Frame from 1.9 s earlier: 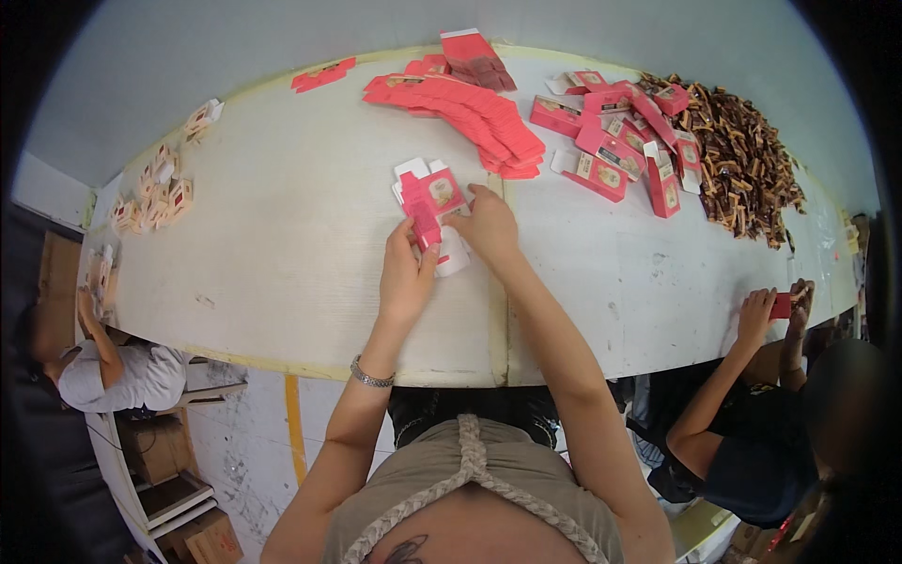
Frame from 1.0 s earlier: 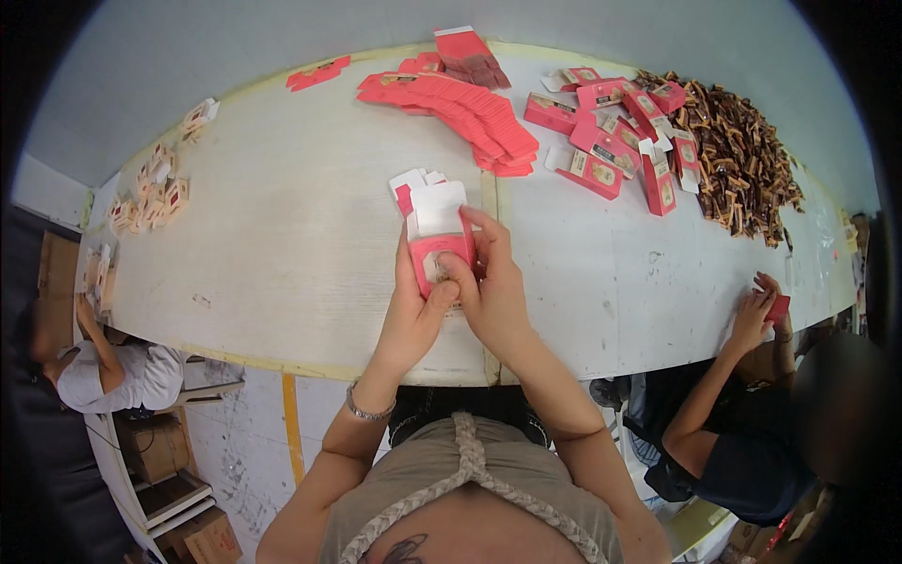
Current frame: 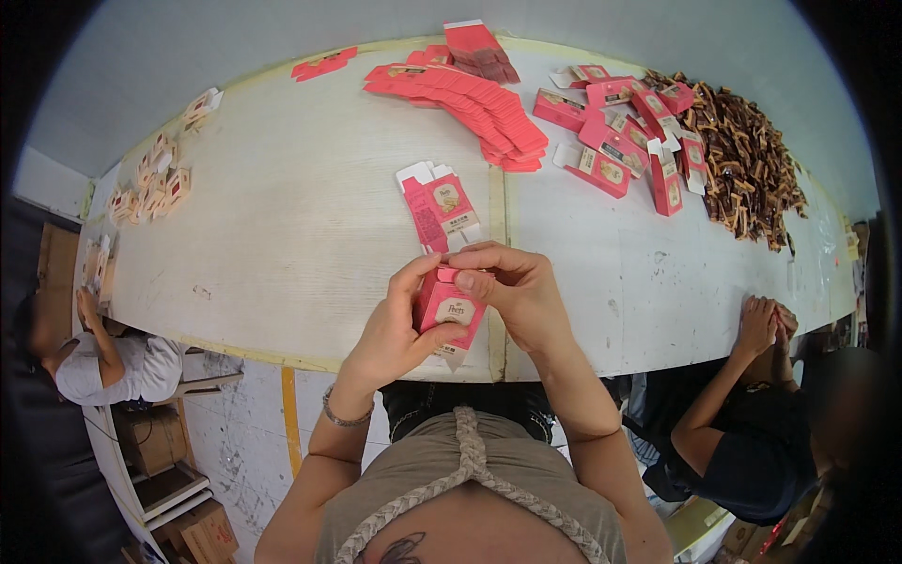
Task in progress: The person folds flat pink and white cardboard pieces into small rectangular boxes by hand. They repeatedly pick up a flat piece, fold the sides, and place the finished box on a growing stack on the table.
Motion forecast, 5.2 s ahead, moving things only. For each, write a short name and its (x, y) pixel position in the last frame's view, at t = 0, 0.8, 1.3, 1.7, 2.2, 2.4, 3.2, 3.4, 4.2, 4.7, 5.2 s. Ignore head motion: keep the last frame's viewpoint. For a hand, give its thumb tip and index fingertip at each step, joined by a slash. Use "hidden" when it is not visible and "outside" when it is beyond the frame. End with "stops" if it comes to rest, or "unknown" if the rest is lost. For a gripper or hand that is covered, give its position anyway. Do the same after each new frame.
pink and white cardboard box: (452, 310) (440, 320) (579, 149) (603, 113) stops
pink and white cardboard box: (440, 207) (440, 207) (440, 207) (457, 201) (462, 245) (469, 263) (463, 314) (456, 326) (664, 192) stops
pink and white cardboard box: hidden hidden hidden (419, 200) (419, 200) (419, 200) (419, 200) (419, 200) (457, 216) (450, 253) (463, 279)
left hand: (461, 328)/(431, 256) (451, 325)/(440, 266) (431, 248)/(412, 207) (427, 216)/(404, 192) (439, 227)/(429, 184) (463, 284)/(443, 224) (460, 324)/(440, 264) (459, 327)/(446, 276) (421, 208)/(403, 191) (427, 233)/(420, 191) (470, 301)/(446, 248)
right hand: (460, 279)/(450, 261) (472, 294)/(459, 271) (533, 183)/(547, 167) (474, 209)/(487, 204) (451, 252)/(485, 208) (466, 249)/(478, 225) (474, 285)/(464, 268) (476, 308)/(461, 288) (465, 216)/(472, 213) (440, 270)/(465, 216) (471, 252)/(480, 229)

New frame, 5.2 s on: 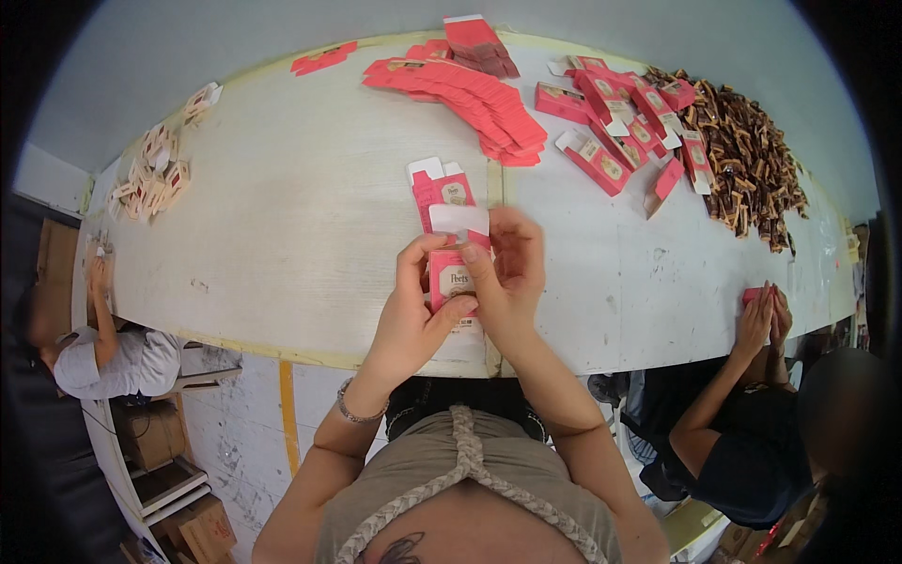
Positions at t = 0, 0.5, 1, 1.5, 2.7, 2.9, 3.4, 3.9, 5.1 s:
pink and white cardboard box: (458, 271) (457, 304) (447, 312) (534, 93) stops
pink and white cardboard box: (443, 193) (443, 193) (443, 193) (449, 199) (455, 295) (449, 297) (449, 310) (631, 118) (631, 118)
pink and white cardboard box: hidden hidden hidden hidden (452, 200) (452, 200) (452, 200) (452, 200) (457, 246)
left hand: (466, 295)/(443, 241) (469, 326)/(430, 261) (462, 334)/(439, 267) (442, 244)/(416, 209) (463, 302)/(439, 249) (468, 314)/(422, 247) (463, 325)/(437, 260) (441, 239)/(416, 201) (454, 261)/(424, 203)
right hand: (467, 244)/(477, 221) (473, 272)/(464, 252) (482, 311)/(464, 282) (461, 197)/(483, 182) (472, 248)/(467, 244) (465, 270)/(456, 254) (468, 287)/(455, 262) (508, 184)/(536, 159) (447, 249)/(475, 206)

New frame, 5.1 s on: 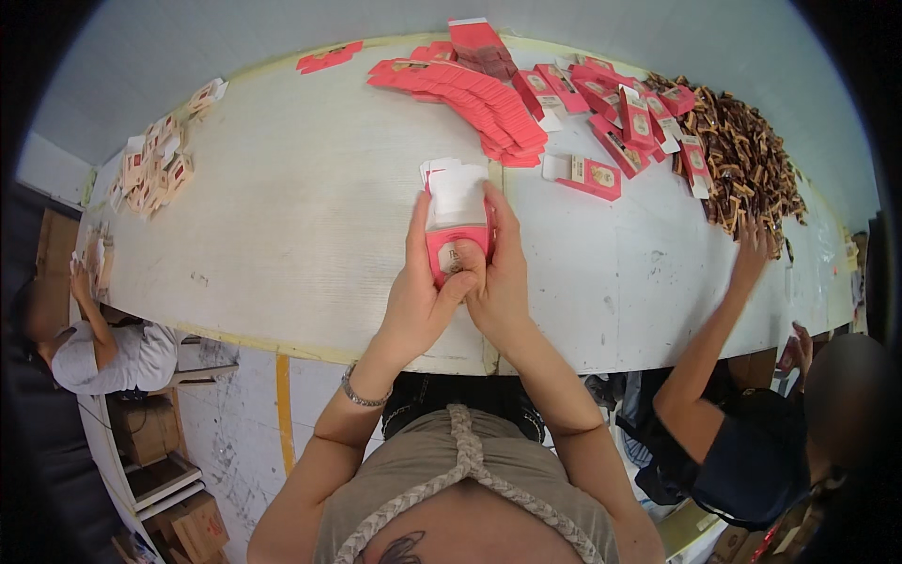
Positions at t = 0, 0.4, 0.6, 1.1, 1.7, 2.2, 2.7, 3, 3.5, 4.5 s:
pink and white cardboard box: (458, 240) (449, 293) (445, 295) (450, 305) (439, 307) (424, 307) (611, 83) stops
pink and white cardboard box: hidden (455, 204) (455, 204) (455, 204) (455, 204) (455, 204) (455, 204) (461, 199) (448, 224) (436, 300)
left hand: (454, 257)/(426, 200) (455, 291)/(432, 254) (457, 303)/(420, 255) (460, 313)/(425, 254) (454, 315)/(431, 246) (449, 316)/(433, 261) (442, 242)/(425, 208) (441, 230)/(418, 201) (426, 207)/(428, 174) (454, 304)/(415, 257)
right hand: (448, 244)/(475, 204) (461, 253)/(459, 244) (458, 271)/(450, 257) (455, 299)/(445, 274) (454, 276)/(448, 258) (456, 292)/(443, 267) (511, 187)/(540, 167) (467, 206)/(485, 195) (431, 257)/(466, 193) (452, 270)/(439, 252)

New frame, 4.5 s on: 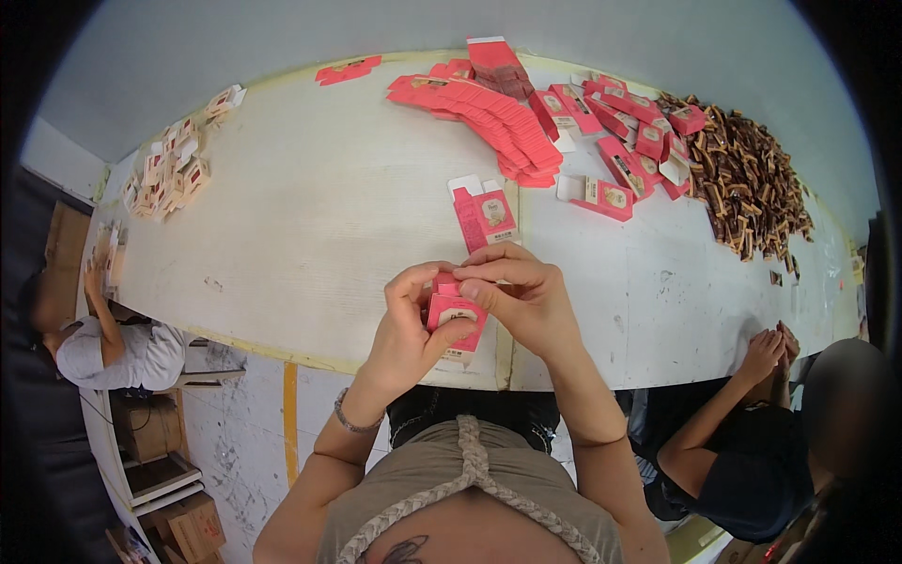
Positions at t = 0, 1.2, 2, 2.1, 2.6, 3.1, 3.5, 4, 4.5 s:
pink and white cardboard box: (457, 317) (603, 144) stops
pink and white cardboard box: (483, 216) (437, 244) (466, 252) (462, 256) (444, 305) (453, 323) (601, 203) (696, 168) (696, 168)
pink and white cardboard box: hidden (489, 212) (489, 212) (489, 212) (489, 212) (489, 212) (489, 212) (463, 218) (452, 251)
left hand: (469, 320)/(433, 274) (416, 214)/(427, 201) (462, 278)/(440, 224) (464, 287)/(439, 231) (460, 312)/(429, 267) (465, 333)/(436, 278) (445, 284)/(433, 246) (437, 221)/(434, 219) (437, 227)/(438, 201)
right hand: (469, 288)/(457, 270) (456, 259)/(447, 238) (465, 256)/(482, 222) (461, 261)/(470, 234) (459, 274)/(452, 267) (466, 297)/(458, 283) (578, 238)/(589, 218) (475, 235)/(490, 219) (455, 262)/(475, 219)

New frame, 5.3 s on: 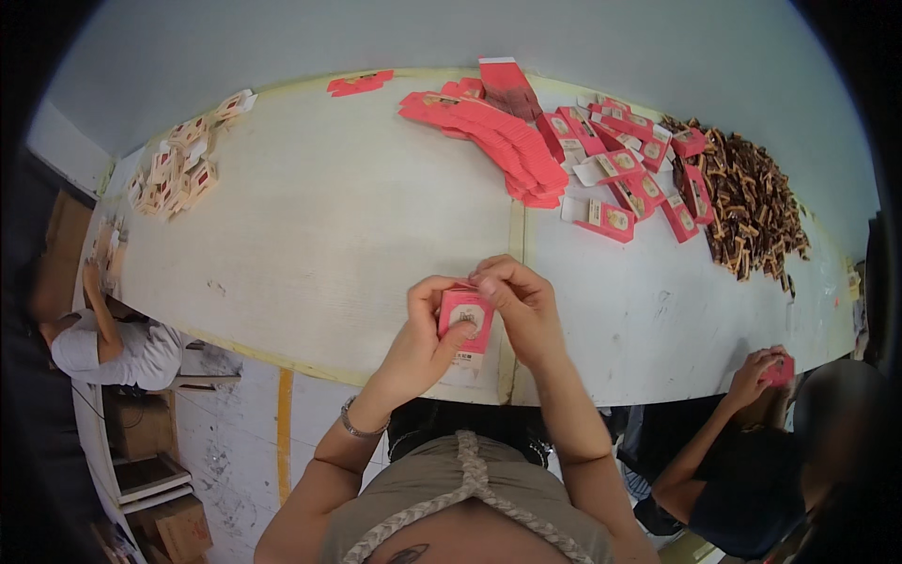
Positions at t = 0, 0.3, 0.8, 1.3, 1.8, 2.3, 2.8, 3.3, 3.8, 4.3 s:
stack of flat pink box blanks: (495, 135) (495, 135) (495, 135) (492, 135) (494, 157) (500, 231) (503, 349) (505, 319) (454, 298) (455, 330)
left hand: (468, 327)/(450, 278) (464, 346)/(440, 283) (466, 345)/(457, 305) (405, 129)/(379, 129) (469, 134)/(433, 110) (483, 220)/(452, 180) (470, 320)/(441, 275) (487, 364)/(461, 300) (459, 341)/(431, 257) (409, 304)/(419, 252)
right hand: (484, 288)/(478, 275) (476, 306)/(466, 290) (486, 342)/(473, 310) (525, 125)/(541, 133) (498, 163)/(530, 143) (493, 205)/(503, 208) (483, 337)/(502, 309) (502, 378)/(515, 304) (461, 341)/(490, 244) (481, 322)/(472, 331)

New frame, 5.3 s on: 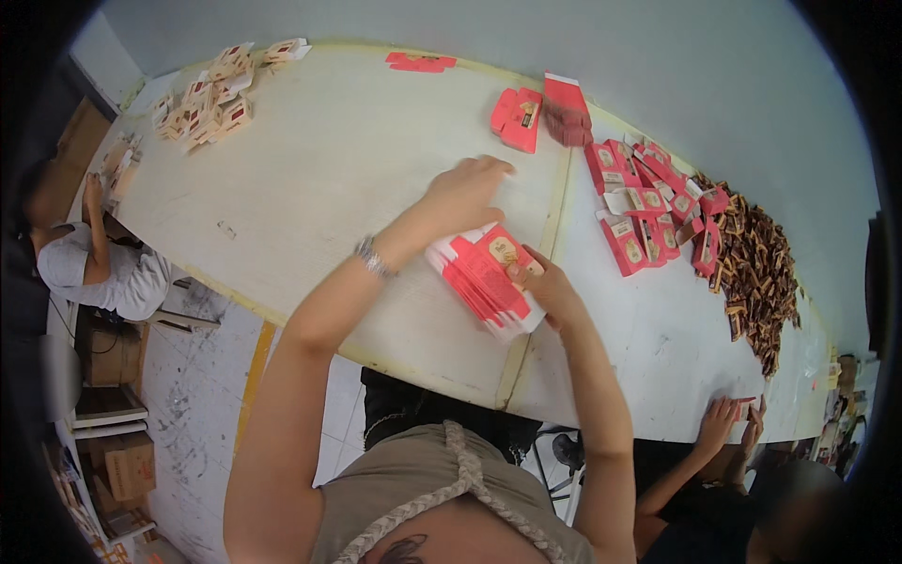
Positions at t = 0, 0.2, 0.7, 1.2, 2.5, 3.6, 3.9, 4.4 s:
stack of flat pink box blanks: (486, 279) (469, 256) (451, 225) (481, 224) stops
pink and white cardboard box: hidden hidden (472, 214) (477, 268) (483, 373) (482, 380) (478, 386) (480, 375)
left hand: (499, 222)/(498, 180) (461, 244)/(440, 207) (444, 201)/(428, 178) (462, 239)/(457, 193) (479, 374)/(479, 319) (481, 389)/(482, 328) (482, 393)/(490, 347) (474, 381)/(488, 333)
right hand: (503, 271)/(520, 247) (475, 277)/(506, 244) (484, 226)/(497, 226) (477, 302)/(486, 267) (508, 347)/(502, 332) (508, 358)/(499, 342) (510, 375)/(503, 351) (505, 349)/(497, 331)

